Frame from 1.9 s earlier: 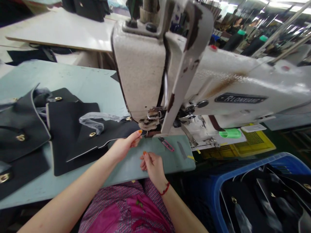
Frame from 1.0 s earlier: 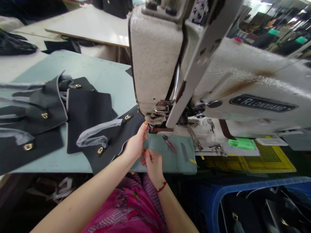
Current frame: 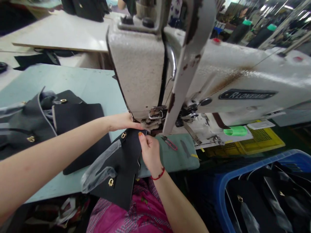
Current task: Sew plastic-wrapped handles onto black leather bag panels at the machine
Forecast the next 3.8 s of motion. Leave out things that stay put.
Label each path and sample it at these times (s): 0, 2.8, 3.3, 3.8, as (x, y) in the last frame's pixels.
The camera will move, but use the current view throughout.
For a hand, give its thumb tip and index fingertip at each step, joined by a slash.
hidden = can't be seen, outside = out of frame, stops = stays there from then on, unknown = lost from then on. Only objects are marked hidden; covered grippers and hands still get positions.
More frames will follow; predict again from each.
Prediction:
black leather bag panel with plastic-wrapped handle: (121, 165) (143, 167) (141, 157) (137, 151)
left hand: (141, 131)/(144, 121) (141, 136)/(143, 136) (141, 126)/(143, 126) (141, 124)/(146, 122)
right hand: (141, 133)/(145, 148) (148, 143)/(152, 152) (147, 134)/(151, 143) (149, 131)/(151, 142)

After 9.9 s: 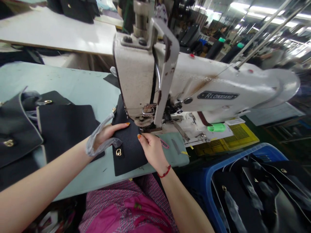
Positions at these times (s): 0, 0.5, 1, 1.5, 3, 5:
black leather bag panel with plastic-wrapped handle: (128, 139) (133, 138) (136, 140) (132, 139) (122, 136) (125, 133)
left hand: (129, 127)/(132, 129) (133, 135)/(135, 132) unknown
right hand: (138, 135)/(138, 143) (151, 131)/(152, 137) (150, 129)/(153, 135) (150, 129)/(152, 134) (142, 146)/(136, 149) (148, 147)/(142, 159)

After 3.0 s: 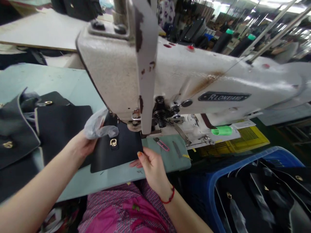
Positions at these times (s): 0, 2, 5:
black leather bag panel with plastic-wrapped handle: (118, 139) (122, 136) (108, 127)
left hand: (98, 122)/(109, 124) (134, 145)/(134, 151) (112, 143)/(117, 120)
right hand: (138, 152)/(133, 154) (146, 152)/(139, 164) (128, 136)/(131, 150)

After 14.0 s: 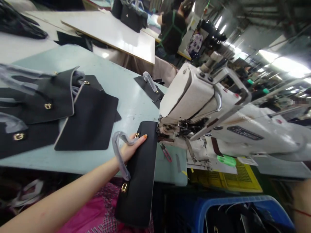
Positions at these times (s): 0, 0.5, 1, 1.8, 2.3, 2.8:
black leather bag panel with plastic-wrapped handle: (141, 172) (139, 173) (107, 174) (150, 112) stops
black leather bag panel with plastic-wrapped handle: (90, 120) (90, 120) (90, 120) (81, 121) (63, 199) (117, 194)
sewing machine handwheel: (302, 141) hidden hidden hidden hidden outside
left hand: (146, 137)/(147, 136) (145, 134)/(148, 136) (120, 142)/(119, 141) (81, 132)/(82, 129) (42, 173)/(62, 161) (99, 178)/(102, 173)

